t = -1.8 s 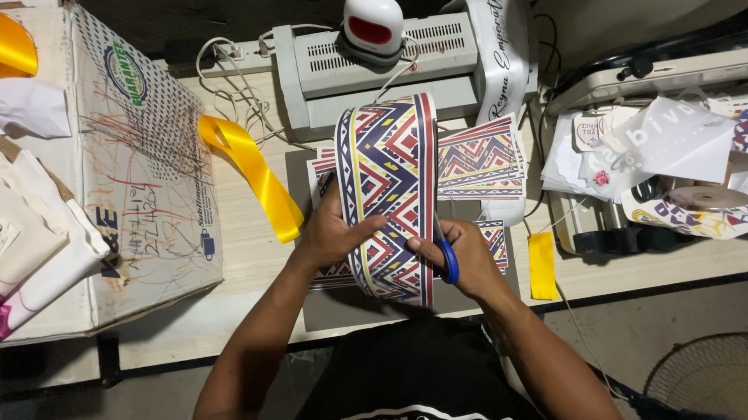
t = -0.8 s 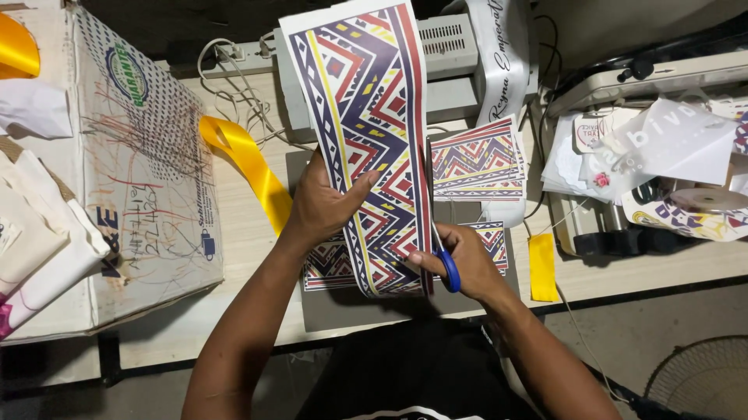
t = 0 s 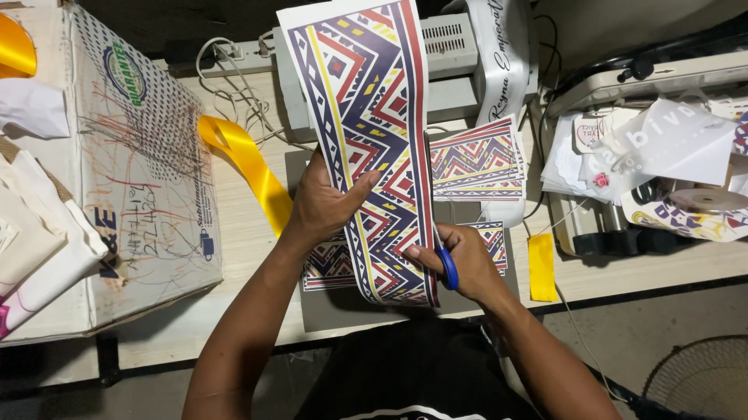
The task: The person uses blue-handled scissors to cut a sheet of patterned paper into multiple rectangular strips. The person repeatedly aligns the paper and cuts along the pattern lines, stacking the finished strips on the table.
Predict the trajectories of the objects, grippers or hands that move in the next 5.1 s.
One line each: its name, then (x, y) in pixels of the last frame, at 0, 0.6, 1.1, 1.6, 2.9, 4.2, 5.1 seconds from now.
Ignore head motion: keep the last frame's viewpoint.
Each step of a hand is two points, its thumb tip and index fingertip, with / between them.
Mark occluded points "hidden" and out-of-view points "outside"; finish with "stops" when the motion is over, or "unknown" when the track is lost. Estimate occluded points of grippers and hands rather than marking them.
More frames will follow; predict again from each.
blue-handled scissors: (436, 231) (441, 224) (441, 224) (439, 231) (440, 231) (448, 224) (455, 207)
zigzag-patterned paper strip: (374, 169) (384, 177) (384, 177) (381, 188) (383, 198) (395, 210) (396, 210)
left hand: (374, 175)/(362, 148) (385, 192)/(376, 158) (385, 194)/(376, 159) (375, 151)/(361, 126) (379, 177)/(370, 148) (389, 200)/(380, 171) (388, 203)/(378, 165)
right hand: (408, 251)/(409, 250) (414, 247)/(412, 236) (412, 245)/(412, 238) (411, 254)/(410, 243) (412, 254)/(409, 243) (420, 246)/(416, 230) (429, 234)/(429, 228)

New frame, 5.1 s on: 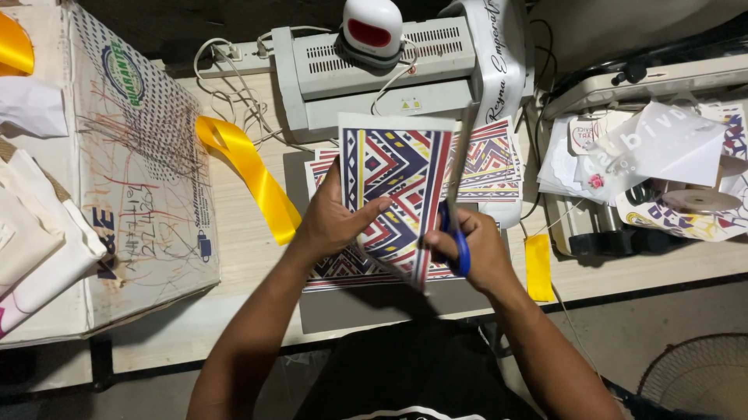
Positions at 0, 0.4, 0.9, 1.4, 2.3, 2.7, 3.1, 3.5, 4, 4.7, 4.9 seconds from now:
blue-handled scissors: (453, 208) (479, 192) (474, 193) (436, 228) (419, 240) (424, 249) (424, 254) (421, 253) (424, 248) (430, 245) (431, 243)
zigzag-patterned paper strip: (395, 210) (384, 212) (388, 188) (364, 172) (365, 169) (369, 173) (368, 177) (365, 177) (369, 192) (375, 200) (375, 200)
left hand: (387, 203)/(376, 164) (377, 212)/(382, 148) (415, 245)/(415, 223) (391, 199)/(392, 189) (393, 194)/(399, 190) (399, 201)/(400, 193) (399, 207)/(400, 194) (398, 207)/(399, 195) (403, 224)/(405, 210) (409, 232)/(409, 223) (411, 235)/(412, 226)
right hand: (427, 235)/(427, 229) (444, 219)/(450, 214) (439, 217)/(439, 218) (413, 262)/(411, 249) (400, 278)/(404, 270) (404, 282)/(410, 281) (404, 282)/(411, 288) (400, 283)/(409, 288) (402, 275)/(410, 280) (406, 270)/(414, 275) (407, 267)/(416, 276)

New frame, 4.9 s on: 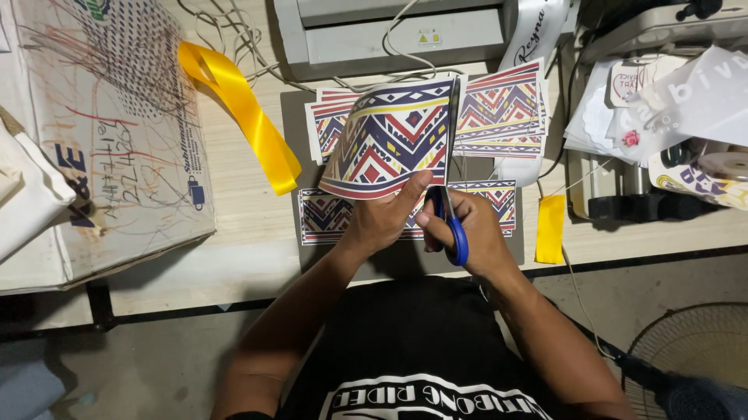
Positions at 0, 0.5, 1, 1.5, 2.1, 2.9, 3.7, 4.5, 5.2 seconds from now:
blue-handled scissors: (446, 190) (458, 185) (504, 160) (451, 186) (424, 202) (425, 202) (423, 198) (430, 198) (433, 196)
zigzag-patterned paper strip: (386, 138) (386, 138) (413, 143) (374, 117) (365, 105) (363, 107) (363, 103) (371, 115) (378, 124)
left hand: (425, 179)/(426, 170) (417, 180)/(423, 163) (398, 209)/(408, 153) (397, 151)/(399, 137) (396, 144)/(401, 138) (394, 145)/(401, 136) (394, 145)/(397, 141) (402, 166)/(405, 162) (404, 173)/(411, 169)
right hand: (418, 216)/(427, 225) (431, 213)/(434, 218) (461, 178)/(459, 176) (421, 218)/(422, 206) (401, 238)/(408, 234) (402, 240)/(408, 237) (403, 232)/(409, 242) (406, 230)/(413, 236) (407, 224)/(416, 230)

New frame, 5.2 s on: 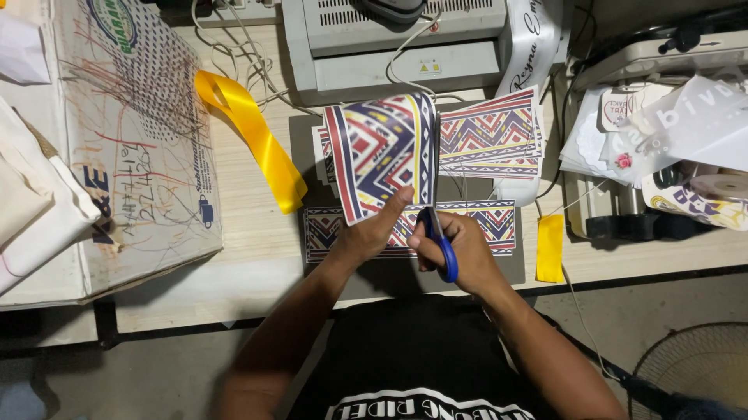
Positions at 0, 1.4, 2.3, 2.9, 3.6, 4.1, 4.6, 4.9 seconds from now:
blue-handled scissors: (434, 213) (441, 210) (444, 224) (445, 226) (453, 216) stops
zigzag-patterned paper strip: (382, 146) (395, 135) (389, 151) (389, 150) (398, 161) (395, 163) (393, 162) (397, 168)
left hand: (406, 191)/(413, 188) (390, 141)/(381, 97) (386, 173)/(363, 123) (383, 174)/(359, 125) (391, 195)/(365, 136) (391, 202)/(363, 143) (389, 200)/(365, 150) (332, 174)/(368, 146)
right hand: (409, 239)/(418, 246) (418, 233)/(426, 240) (420, 243)/(417, 238) (418, 248)/(416, 236) (426, 241)/(417, 222) (422, 237)/(417, 228) (416, 232)/(416, 230) (419, 242)/(417, 234)

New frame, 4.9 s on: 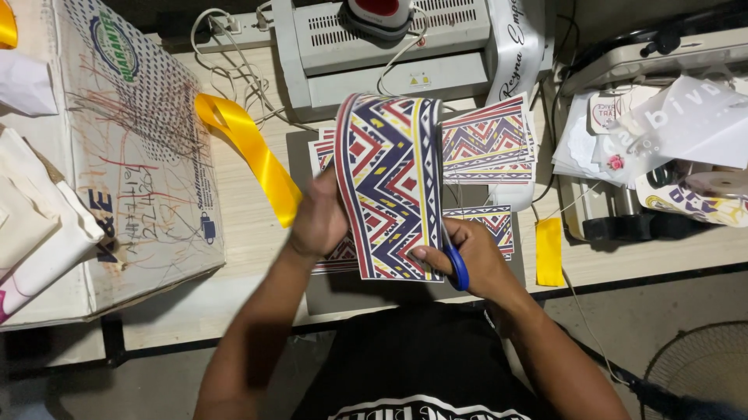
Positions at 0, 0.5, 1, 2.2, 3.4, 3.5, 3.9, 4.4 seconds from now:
zigzag-patterned paper strip: (390, 181) (379, 169) (380, 175) (385, 184) (382, 149) (382, 146) (377, 155) (378, 158)
left hand: (327, 190)/(361, 161) (376, 167)/(364, 137) (378, 182)/(367, 149) (386, 201)/(376, 164) (381, 169)/(369, 132) (381, 176)/(367, 136) stops

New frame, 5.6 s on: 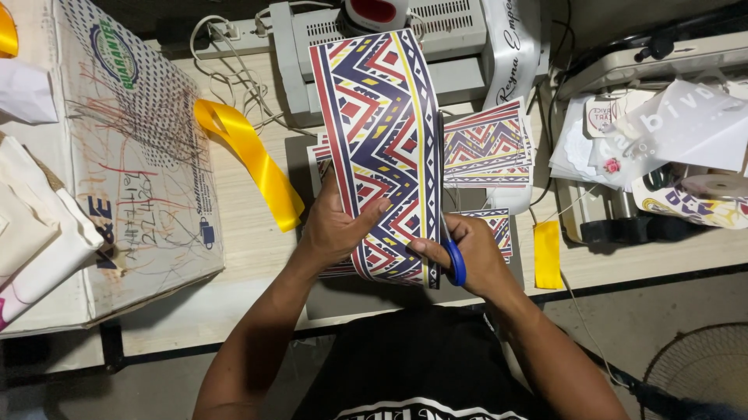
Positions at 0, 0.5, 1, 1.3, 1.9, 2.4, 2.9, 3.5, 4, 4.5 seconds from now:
blue-handled scissors: (444, 226) (442, 235) (447, 235) (446, 235) (447, 229) (451, 225) (451, 223) (456, 217) (456, 213) (456, 224)
zigzag-patterned paper strip: (381, 166) (377, 164) (388, 180) (385, 180) (388, 188) (395, 195) (395, 194) (405, 199) (404, 200) (292, 165)
left hand: (385, 203)/(367, 158) (373, 154)/(359, 119) (382, 183)/(369, 146) (380, 183)/(368, 153) (383, 192)/(375, 163) (389, 199)/(382, 168) (390, 200)/(381, 172) (396, 213)/(391, 188) (395, 210)/(387, 178) (267, 156)/(263, 148)
right hand: (412, 245)/(412, 236) (413, 258)/(411, 240) (417, 257)/(415, 238) (417, 255)/(413, 239) (418, 251)/(416, 232) (419, 246)/(417, 229) (419, 245)/(418, 230) (424, 238)/(420, 221) (426, 234)/(423, 222) (435, 257)/(437, 246)

